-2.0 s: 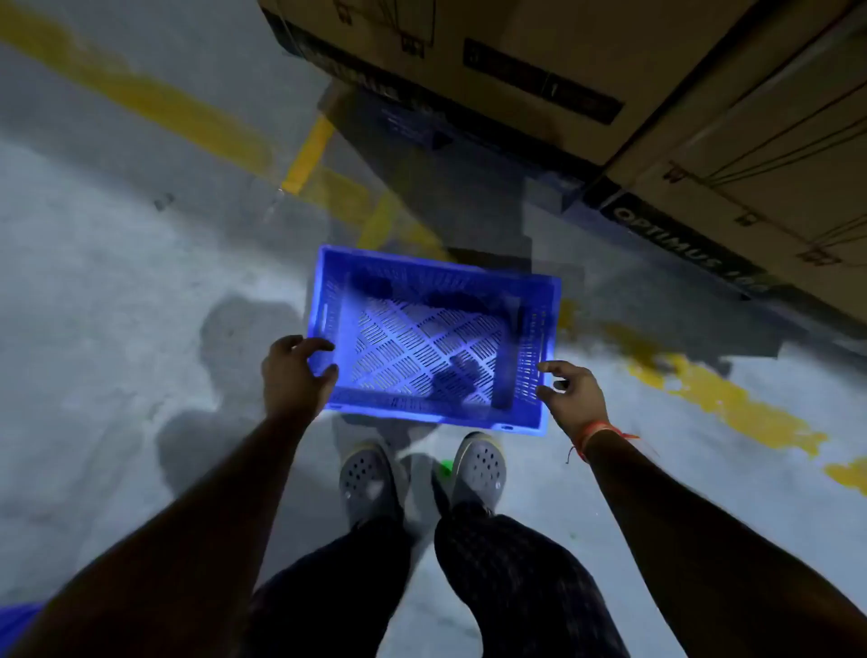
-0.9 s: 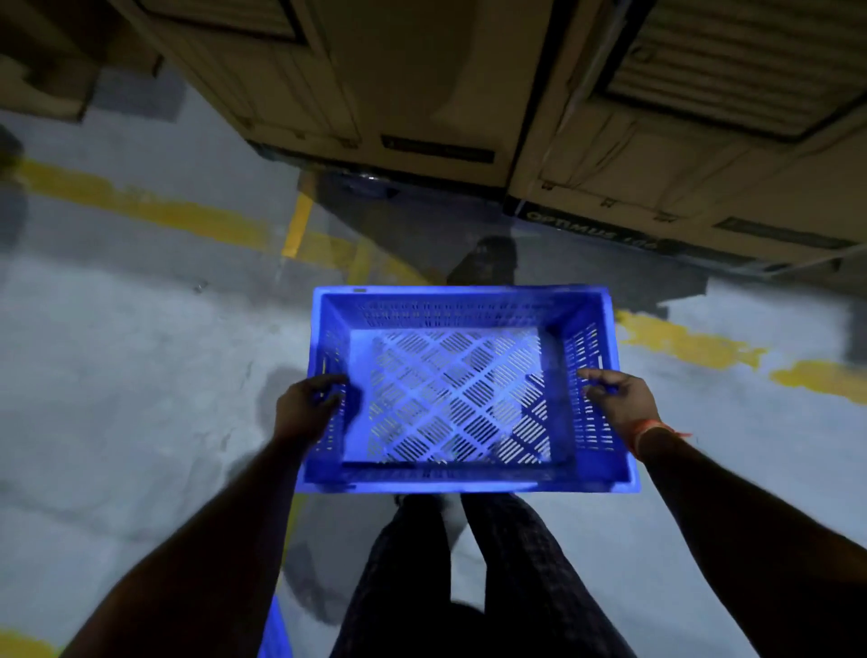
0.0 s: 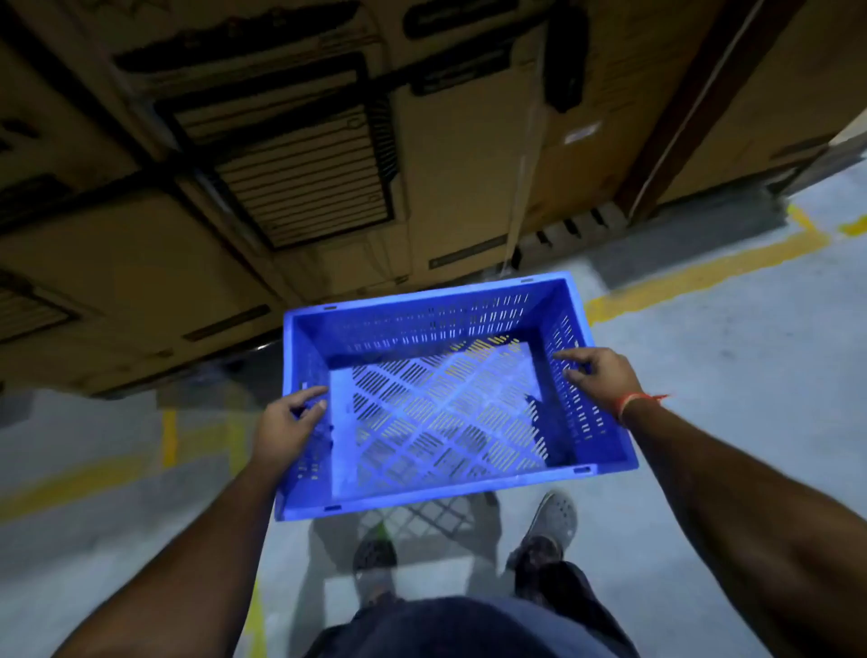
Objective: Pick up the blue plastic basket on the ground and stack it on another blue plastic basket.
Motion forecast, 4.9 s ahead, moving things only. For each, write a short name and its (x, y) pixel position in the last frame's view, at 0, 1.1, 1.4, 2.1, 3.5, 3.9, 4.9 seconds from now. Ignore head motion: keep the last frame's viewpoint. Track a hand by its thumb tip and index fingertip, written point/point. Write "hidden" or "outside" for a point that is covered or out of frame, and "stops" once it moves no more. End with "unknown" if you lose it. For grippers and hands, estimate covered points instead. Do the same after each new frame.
blue plastic basket: (444, 403) (698, 260) (713, 255) (659, 311) (634, 345) stops
left hand: (324, 411)/(329, 396) (634, 229)/(620, 233) (670, 227)/(647, 230) (630, 305)/(613, 299) (617, 353)/(600, 345) (655, 305)/(636, 304) (816, 245)/(798, 236)
right hand: (569, 379)/(557, 361) (842, 214)/(826, 203) (845, 212)/(827, 203) (746, 279)/(735, 274) (711, 316)/(707, 311) (738, 286)/(731, 283) outside

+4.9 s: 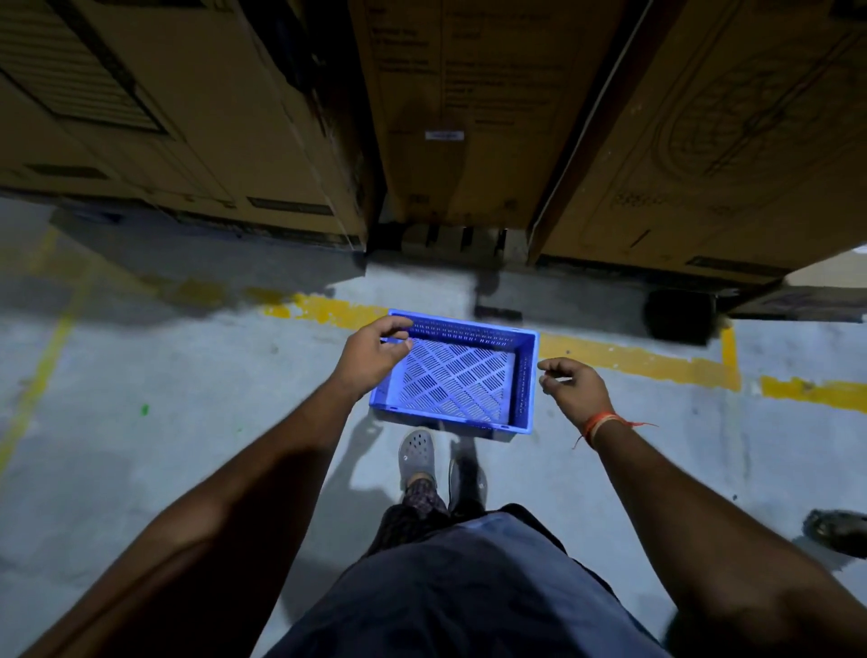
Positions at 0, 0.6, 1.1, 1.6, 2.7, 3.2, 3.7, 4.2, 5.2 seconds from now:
left hand: (409, 345)/(411, 329) (444, 323)/(450, 301) (603, 372)/(623, 349) (844, 508)/outside outside outside outside outside outside
right hand: (545, 382)/(538, 370) (557, 376)/(556, 361) (686, 467)/(691, 449) outside outside outside outside outside outside

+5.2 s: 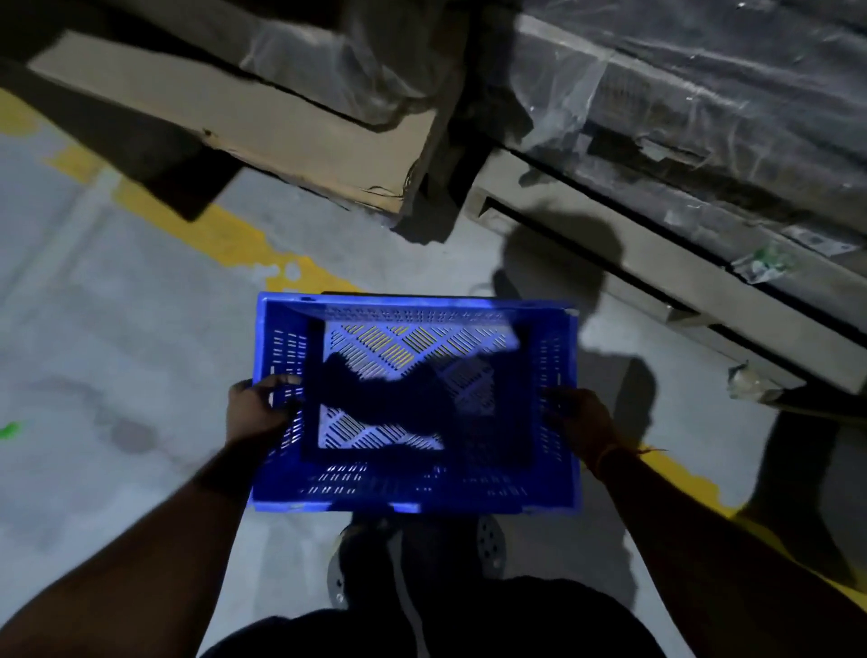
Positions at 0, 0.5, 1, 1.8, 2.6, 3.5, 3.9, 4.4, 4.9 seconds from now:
blue plastic basket: (415, 402) (438, 516) hidden hidden hidden outside outside outside outside
left hand: (298, 409)/(297, 388) (157, 499)/(169, 482) unknown
right hand: (545, 423)/(537, 405) (696, 493)/(675, 463) unknown

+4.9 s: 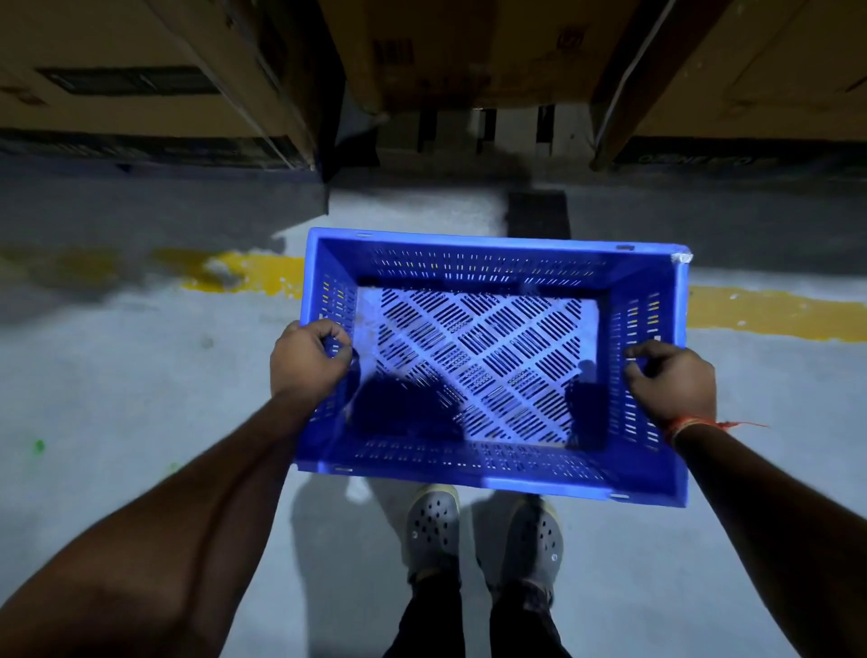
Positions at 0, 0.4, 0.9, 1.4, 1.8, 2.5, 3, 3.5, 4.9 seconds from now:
blue plastic basket: (490, 366) (486, 372) (483, 403) (481, 453) (482, 457) (488, 462) (486, 444) (498, 447) (492, 449)
left hand: (348, 351)/(344, 347) (344, 348)/(342, 341) (340, 346)/(339, 342) (340, 348)/(338, 342) (338, 348)/(334, 349) (350, 357)/(345, 351) (356, 344)/(350, 340) (365, 345)/(360, 341) (355, 357)/(353, 349)
right hand: (631, 368)/(627, 358) (626, 367)/(632, 358) (619, 366)/(630, 356) (623, 371)/(633, 362) (621, 370)/(631, 364) (630, 377)/(642, 365) (634, 366)/(646, 354) (653, 370)/(665, 358) (635, 367)/(647, 357)

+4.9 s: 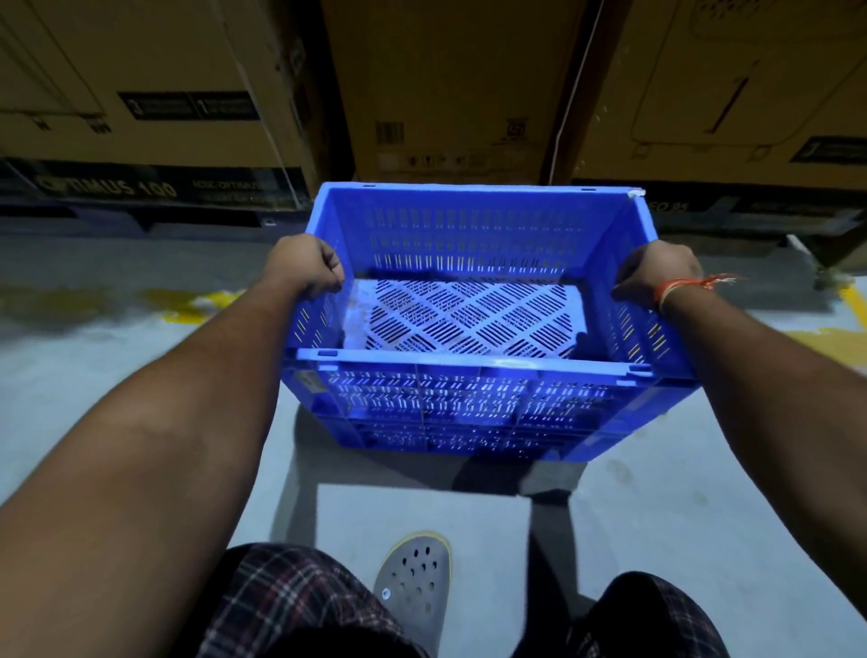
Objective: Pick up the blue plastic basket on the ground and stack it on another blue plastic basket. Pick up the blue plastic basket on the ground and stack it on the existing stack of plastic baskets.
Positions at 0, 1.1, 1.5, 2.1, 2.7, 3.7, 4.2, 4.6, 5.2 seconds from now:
blue plastic basket: (477, 301) (477, 304) (473, 303) (488, 46) (488, 46) hidden hidden hidden hidden
left hand: (335, 289)/(334, 283) (333, 288)/(332, 285) (336, 284)/(334, 281) (354, 183)/(344, 168) unknown
right hand: (611, 294)/(621, 286) (611, 295)/(621, 286) (614, 292)/(618, 283) (628, 193)/(627, 169) unknown

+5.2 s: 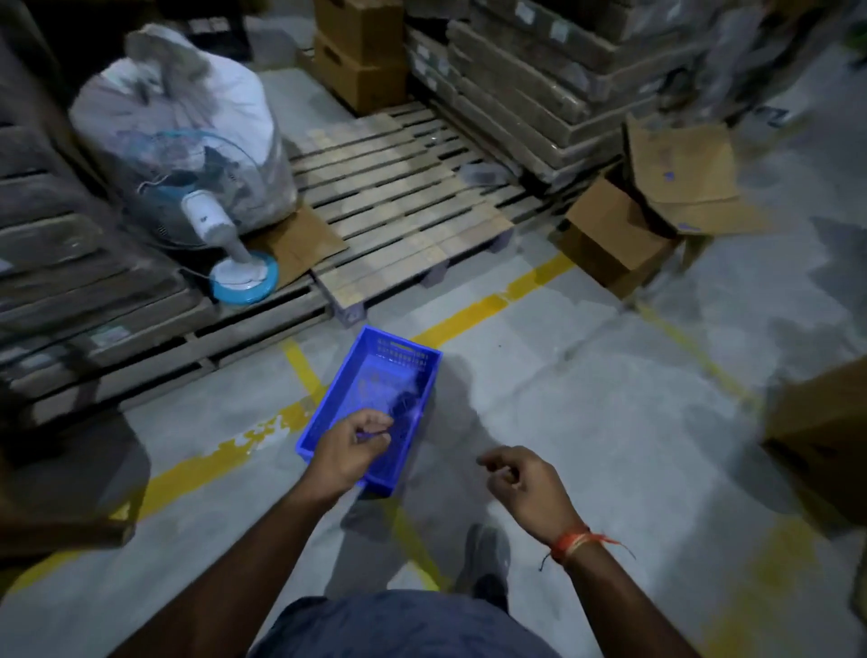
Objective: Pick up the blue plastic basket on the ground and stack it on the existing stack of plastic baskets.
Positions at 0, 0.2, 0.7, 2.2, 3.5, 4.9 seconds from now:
blue plastic basket: (373, 407) (373, 407) (373, 407) (373, 407) (343, 425) (98, 531)
left hand: (387, 442)/(391, 429) (396, 430)/(396, 417) (379, 413)/(379, 400) (316, 451)/(308, 446) (299, 462)/(294, 459) outside
right hand: (497, 485)/(477, 469) (521, 425)/(502, 415) (459, 362)/(447, 365) (368, 401)/(359, 396) (380, 377)/(375, 372) (138, 397)/(103, 388)

